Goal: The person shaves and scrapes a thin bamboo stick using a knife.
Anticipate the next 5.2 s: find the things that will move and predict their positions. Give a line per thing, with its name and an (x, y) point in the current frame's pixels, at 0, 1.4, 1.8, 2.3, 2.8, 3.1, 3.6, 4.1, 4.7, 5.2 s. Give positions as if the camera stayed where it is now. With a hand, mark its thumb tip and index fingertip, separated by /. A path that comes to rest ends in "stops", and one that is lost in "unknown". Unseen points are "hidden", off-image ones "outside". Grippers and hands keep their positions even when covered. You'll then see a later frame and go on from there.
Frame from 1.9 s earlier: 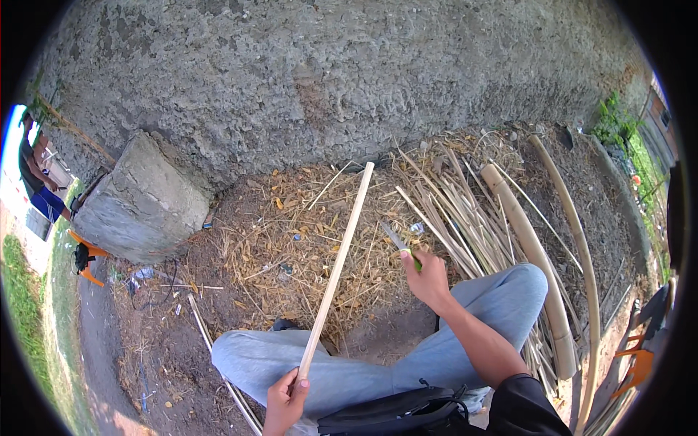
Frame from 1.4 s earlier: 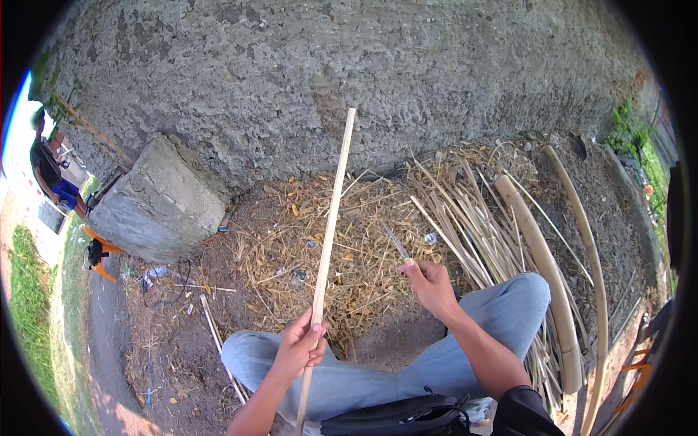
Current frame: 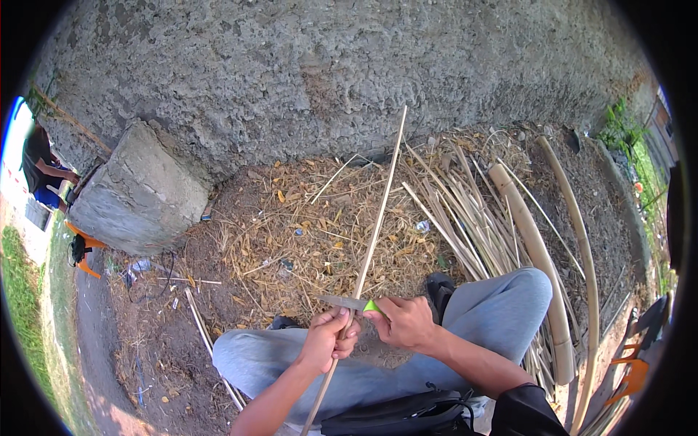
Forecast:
thin bamboo strip: (362, 278) (379, 281) (367, 299) (359, 312) (347, 324) (307, 319) (300, 313) (302, 338) (415, 134) (465, 177)
green-handled knife: (365, 305) (396, 260) (399, 249) (413, 233) (446, 231) (399, 288) (401, 256) (382, 290) (408, 266) (426, 246)
left hand: (343, 307)/(354, 318) (344, 339)/(357, 349) (325, 384)/(337, 391) (290, 420)/(299, 428) outside (270, 425)/(274, 427) (253, 402)/(247, 390) (246, 377)/(241, 360) (324, 311)/(295, 268) (381, 307)/(376, 308)
right hand: (368, 312)/(378, 308) (397, 270)/(411, 274) (400, 258)/(410, 262) (414, 238)/(423, 245) (435, 226)/(443, 246) (398, 287)/(414, 290) (397, 272)/(408, 265) (394, 293)/(387, 276) (394, 267)/(392, 265) (408, 252)/(400, 254)

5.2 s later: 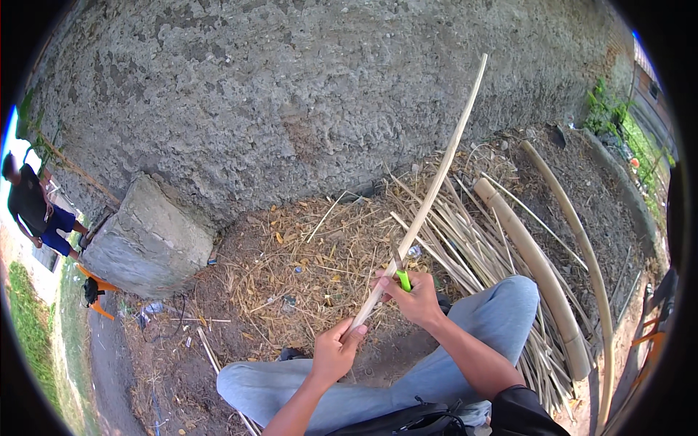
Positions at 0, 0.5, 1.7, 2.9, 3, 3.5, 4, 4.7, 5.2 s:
thin bamboo strip: (429, 202) (424, 235) (431, 245) (340, 257) (339, 252) (354, 260) (355, 274) (347, 238) (345, 267)
green-handled knife: (400, 270) (430, 245) (440, 256) (333, 351) (333, 350) (351, 313) (381, 279) (343, 342) (359, 294)
left hand: (364, 328)/(362, 330) (329, 347)/(321, 339) (357, 294)/(346, 281) (315, 362)/(331, 371) (314, 362)/(329, 370) (320, 374)/(326, 376) (313, 393)/(318, 394) (325, 358)/(333, 359) (319, 383)/(328, 384)
right hand: (383, 277)/(378, 280) (405, 253)/(399, 254) (407, 259)/(406, 262) (338, 362)/(343, 347) (338, 359)/(343, 344) (354, 321)/(363, 310) (380, 289)/(386, 280) (349, 350)/(354, 334) (359, 304)/(367, 295)

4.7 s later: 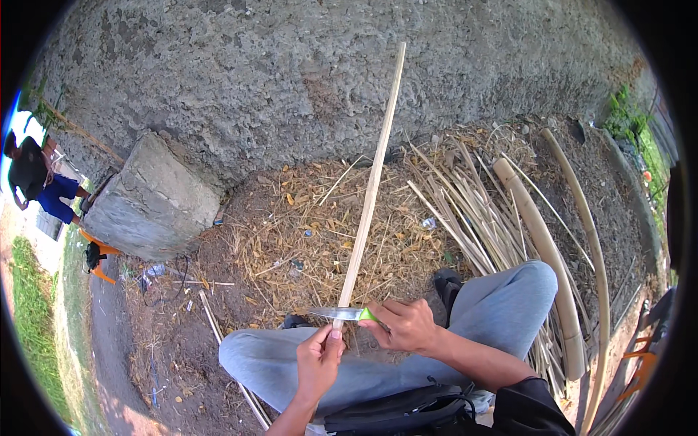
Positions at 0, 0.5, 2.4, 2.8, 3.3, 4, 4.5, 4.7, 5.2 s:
thin bamboo strip: (370, 202) (364, 233) (364, 245) (373, 255) (354, 242) (407, 198) (358, 175) (366, 189) (370, 187)
green-handled knife: (359, 314) (379, 262) (365, 289) (405, 229) (351, 315) (387, 296) (364, 320) (357, 324) (364, 319)
left hand: (337, 331)/(346, 332) (329, 357)/(337, 358) (323, 378)/(329, 382) (319, 386)/(325, 385) (322, 368)/(326, 367) (358, 351)/(355, 331) (335, 330)/(348, 335) (338, 333)/(347, 347) (341, 332)/(354, 335)
right hand: (364, 323)/(370, 306) (378, 273)/(387, 264) (370, 290)/(380, 279) (395, 245)/(405, 239) (357, 323)/(361, 308) (365, 305)/(366, 280) (366, 327)/(370, 310) (360, 332)/(368, 315) (367, 327)/(371, 313)

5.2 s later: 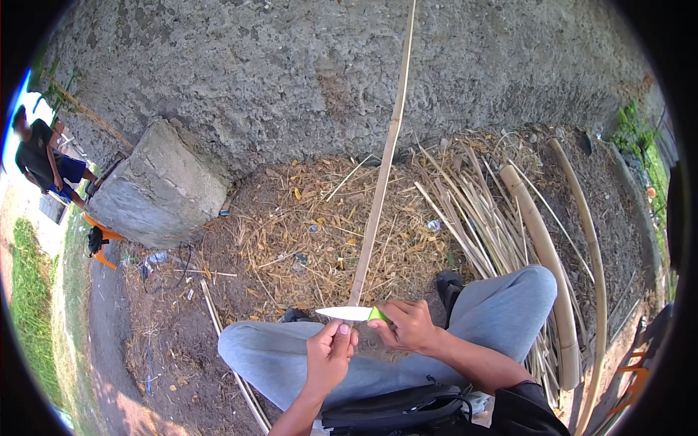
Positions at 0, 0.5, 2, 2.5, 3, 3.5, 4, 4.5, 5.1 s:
thin bamboo strip: (382, 183) (387, 209) (212, 208) (343, 296) (358, 276) (353, 266) (358, 274) (362, 290) (356, 312)
green-handled knife: (369, 314) (402, 275) (396, 257) (413, 274) (383, 265) (368, 287) (362, 292) (390, 256) (406, 233)
left hand: (346, 325)/(357, 329) (352, 325)/(371, 318) (284, 308)/(253, 294) (295, 344)/(285, 338) (310, 359)/(321, 365) (320, 366)/(328, 370) (323, 370)/(330, 370) (316, 384)/(316, 398) (301, 408)/(300, 422)
right hand: (371, 322)/(376, 308) (393, 285)/(391, 278) (400, 263)/(391, 242) (402, 275)/(399, 256) (386, 284)/(395, 261) (375, 300)/(376, 280) (369, 302)/(375, 288) (392, 269)/(398, 259) (412, 242)/(417, 235)

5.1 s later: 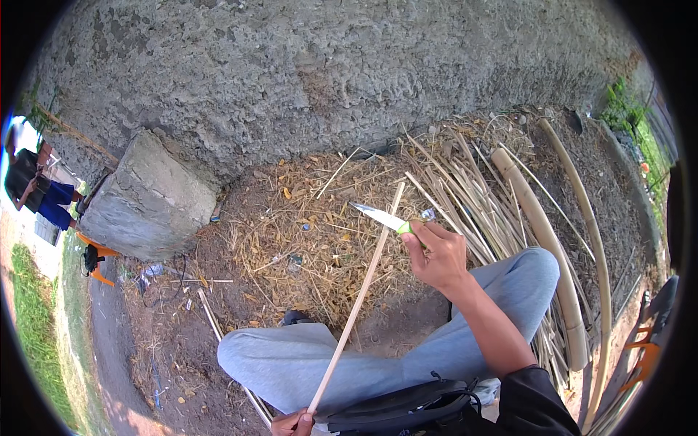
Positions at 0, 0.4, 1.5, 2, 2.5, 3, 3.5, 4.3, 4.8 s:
thin bamboo strip: (356, 311) (334, 319) (364, 257) (345, 261) (345, 257) (350, 248) (370, 268) (361, 297) (346, 299)
green-handled knife: (400, 226) (472, 172) (354, 325) (355, 327) (353, 332) (354, 320) (397, 240) (407, 220) (389, 238)
left hand: (307, 413)/(308, 427) (287, 429)/outside (339, 357)/(346, 353) (337, 338)/(348, 344) (339, 339)/(346, 324) (339, 340)/(348, 345) (335, 374)/(344, 371) (309, 413)/(314, 413) (301, 418)/(305, 424)
right hand: (407, 234)/(411, 226) (466, 183)/(464, 194) (362, 336)/(366, 320) (363, 337)/(366, 323) (363, 341)/(365, 325) (365, 319)/(371, 305) (401, 249)/(407, 242) (411, 226)/(417, 221) (388, 259)/(393, 251)

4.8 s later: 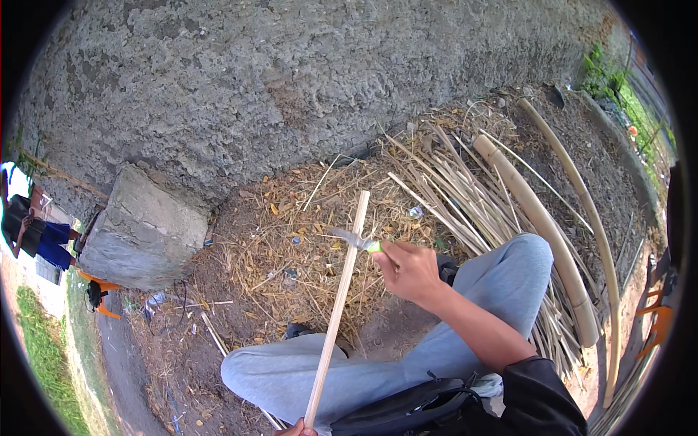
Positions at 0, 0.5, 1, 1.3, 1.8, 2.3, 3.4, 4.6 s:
thin bamboo strip: (338, 308) (338, 304) (334, 305) (340, 308) (343, 311) (346, 314) (348, 326) (332, 316)
green-handled knife: (369, 245) (369, 230) (416, 202) (408, 216) (374, 245) (379, 234) (377, 236) (393, 232)
left hand: (307, 427)/(312, 432) (307, 427)/(313, 433) outside (306, 430)/(311, 434) (312, 430)/(317, 434) (312, 433)/outside outside (310, 432)/outside
right hand: (370, 266)/(375, 257) (375, 245)/(381, 239) (416, 208)/(417, 213) (412, 225)/(409, 221) (379, 263)/(387, 254) (383, 248)/(390, 240) (377, 252)/(383, 245) (399, 241)/(402, 235)

